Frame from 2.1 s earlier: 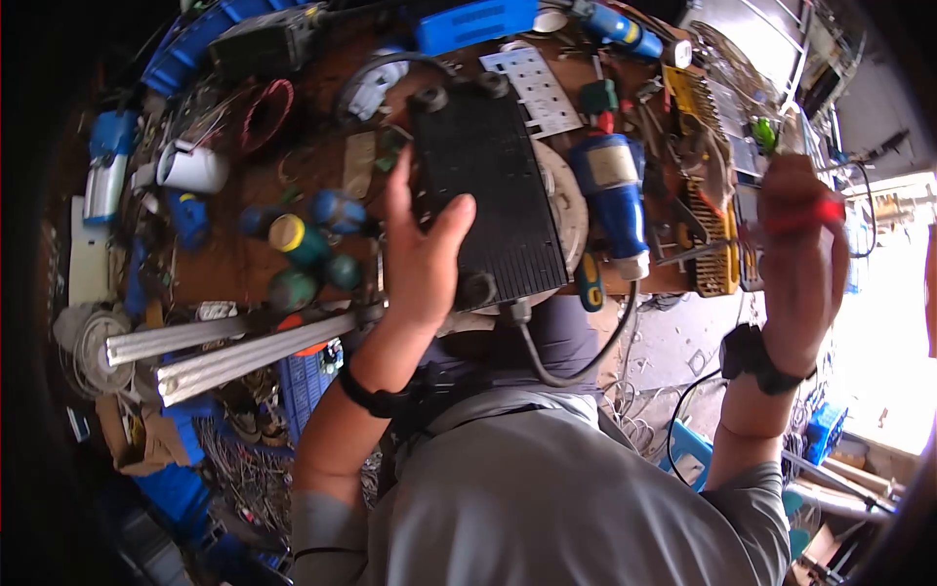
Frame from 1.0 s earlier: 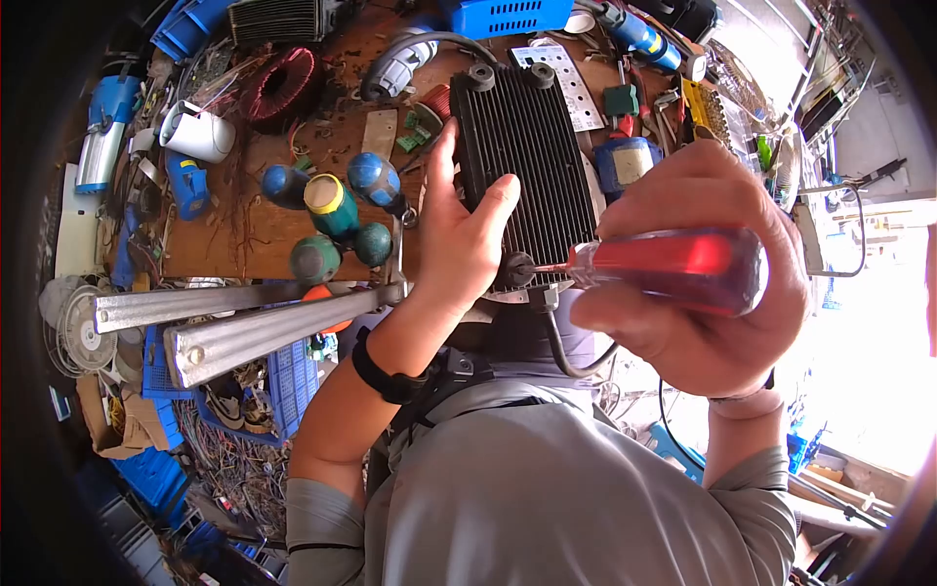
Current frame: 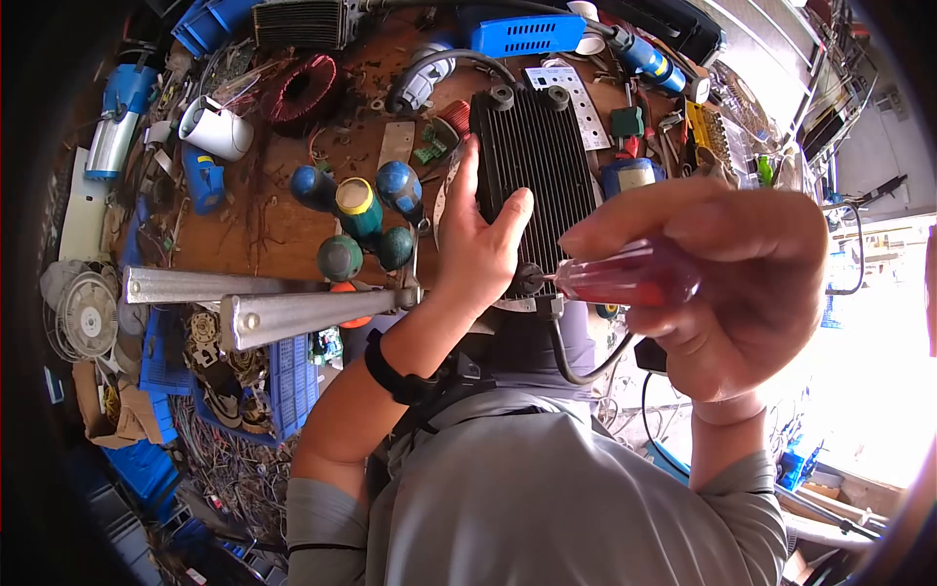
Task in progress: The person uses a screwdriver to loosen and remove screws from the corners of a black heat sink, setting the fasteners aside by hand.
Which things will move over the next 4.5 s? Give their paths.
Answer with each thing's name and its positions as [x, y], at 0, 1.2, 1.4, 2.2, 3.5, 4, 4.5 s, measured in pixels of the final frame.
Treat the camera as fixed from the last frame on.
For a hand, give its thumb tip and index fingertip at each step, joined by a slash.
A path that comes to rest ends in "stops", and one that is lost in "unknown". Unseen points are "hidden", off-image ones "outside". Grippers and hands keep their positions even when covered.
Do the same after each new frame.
red-handled screwdriver: [615, 275] [636, 283] [619, 276] [614, 284] [624, 292] [603, 298] [609, 300]
right hand: [617, 412]/[694, 219] [644, 405]/[705, 293] [662, 392]/[715, 233] [613, 398]/[656, 297] [609, 411]/[712, 293] [617, 424]/[667, 307] [632, 421]/[659, 301]

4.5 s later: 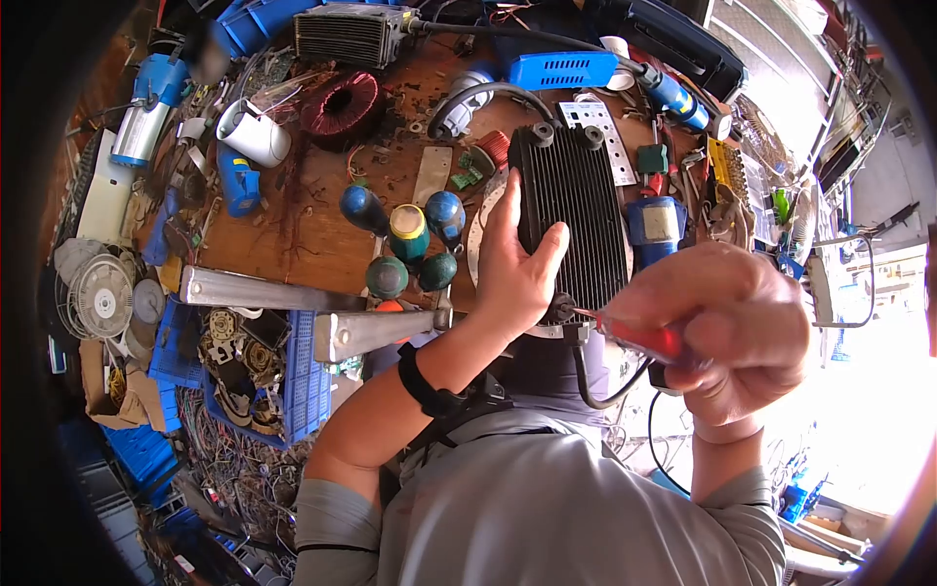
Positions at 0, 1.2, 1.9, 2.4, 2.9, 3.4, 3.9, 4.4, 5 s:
red-handled screwdriver: [644, 334] [665, 314] [666, 311] [668, 298] [682, 311] [669, 314] [665, 301] [675, 300] [672, 307]
right hand: [656, 428]/[682, 336] [684, 399]/[724, 315] [686, 391]/[720, 301] [681, 387]/[743, 301] [676, 391]/[758, 283] [671, 399]/[743, 292] [668, 398]/[739, 256] [702, 382]/[755, 254] [699, 404]/[740, 289]

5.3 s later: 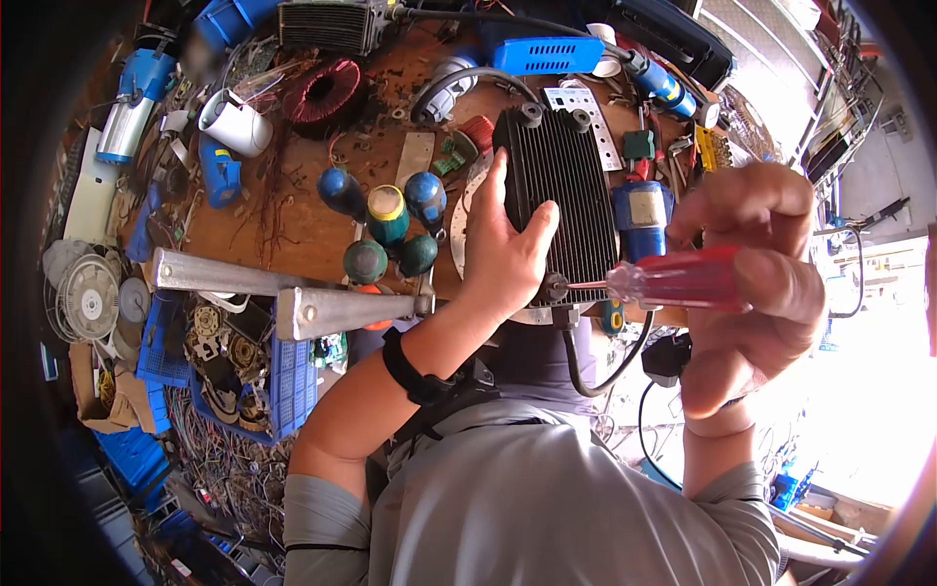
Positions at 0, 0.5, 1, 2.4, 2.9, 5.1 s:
red-handled screwdriver: [666, 280] [670, 288] [674, 295] [699, 275] [690, 264] [694, 261]
round rubber foot with screw: [555, 287] [555, 287] [555, 287] [582, 289] stops
left hand: [550, 208]/[504, 157] [552, 207]/[505, 155] [546, 201]/[506, 151] [571, 305]/[563, 273] stops
right hand: [691, 403]/[747, 270] [706, 386]/[756, 265] [674, 388]/[730, 291] [738, 377]/[789, 228] [736, 343]/[766, 200] [753, 326]/[788, 165]

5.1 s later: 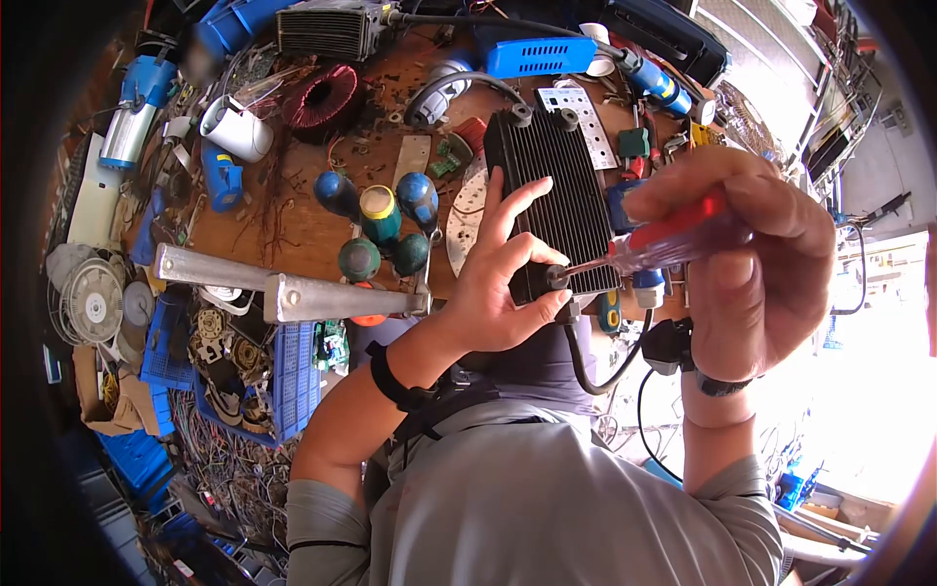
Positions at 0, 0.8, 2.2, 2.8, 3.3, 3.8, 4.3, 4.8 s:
red-handled screwdriver: [662, 242] [670, 237] [682, 240] [675, 233] [673, 226] [680, 213] stops
left hand: [562, 296]/[551, 269] [562, 297]/[549, 270] [562, 296]/[549, 271] [564, 296]/[547, 273] [565, 297]/[561, 275] [556, 304]/[569, 266] [558, 301]/[568, 261] [556, 296]/[568, 256]
right hand: [726, 305]/[759, 140] [692, 319]/[738, 189] [717, 333]/[761, 193] [716, 300]/[741, 178] [691, 274]/[751, 156] [769, 241]/[720, 101] [776, 263]/[754, 122] [765, 225]/[751, 99]

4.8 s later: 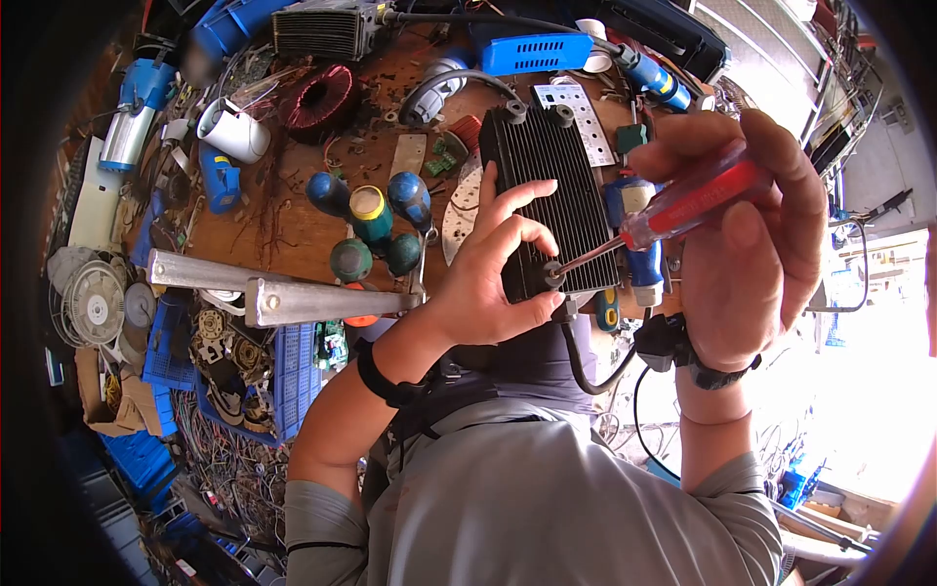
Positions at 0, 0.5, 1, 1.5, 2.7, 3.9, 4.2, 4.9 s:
red-handled screwdriver: [674, 209] [689, 213] [705, 217] [687, 225] [705, 250] [579, 290] [574, 288] [710, 241]
round rubber foot with screw: [552, 272] [530, 271] [513, 270] [550, 273] [551, 272] [552, 274] [547, 274] [656, 261]
left hand: [549, 295]/[562, 254] [537, 304]/[539, 269] [520, 304]/[485, 218] [552, 299]/[562, 265] [567, 295]/[543, 265] [562, 305]/[555, 212] stops
right hand: [760, 222]/[744, 88] [662, 258]/[708, 178] [640, 263]/[723, 158] [693, 244]/[754, 100] [815, 204]/[756, 189] [545, 299]/[571, 260] [554, 296]/[551, 257] [668, 245]/[671, 204]

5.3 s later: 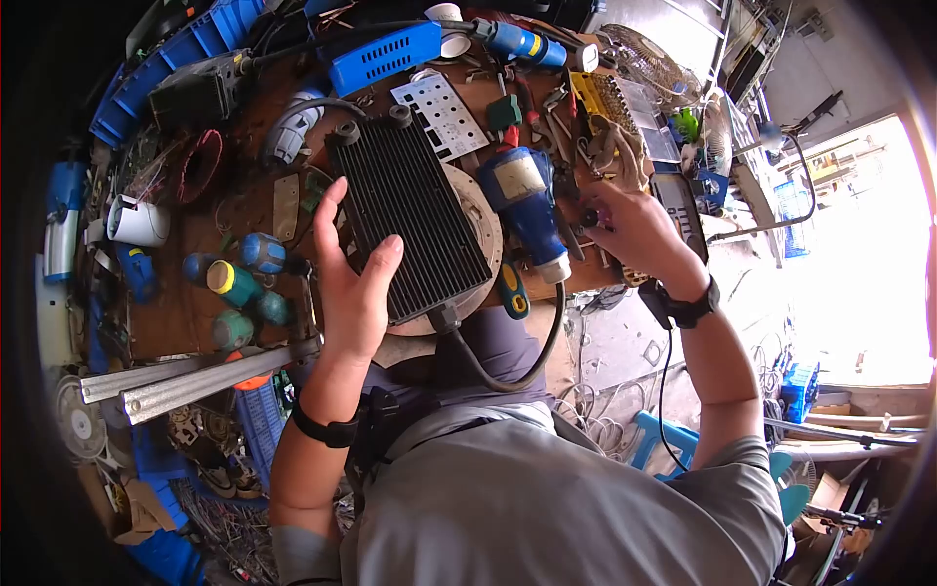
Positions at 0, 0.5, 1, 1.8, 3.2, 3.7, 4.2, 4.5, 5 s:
red-handled screwdriver: [600, 217] [579, 210] [579, 66] [370, 36] [341, 21] [328, 31] [322, 32] [340, 17] [333, 18]
black finned heat sink: [410, 217] [407, 214] [392, 221] stops
left hand: [392, 238]/[349, 180] [386, 227]/[336, 187] [394, 247]/[327, 186] [405, 260]/[328, 194] stops
right hand: [593, 231]/[592, 207] [583, 223]/[583, 205] [649, 25]/[601, 16] [360, 13]/outside outside outside outside outside outside

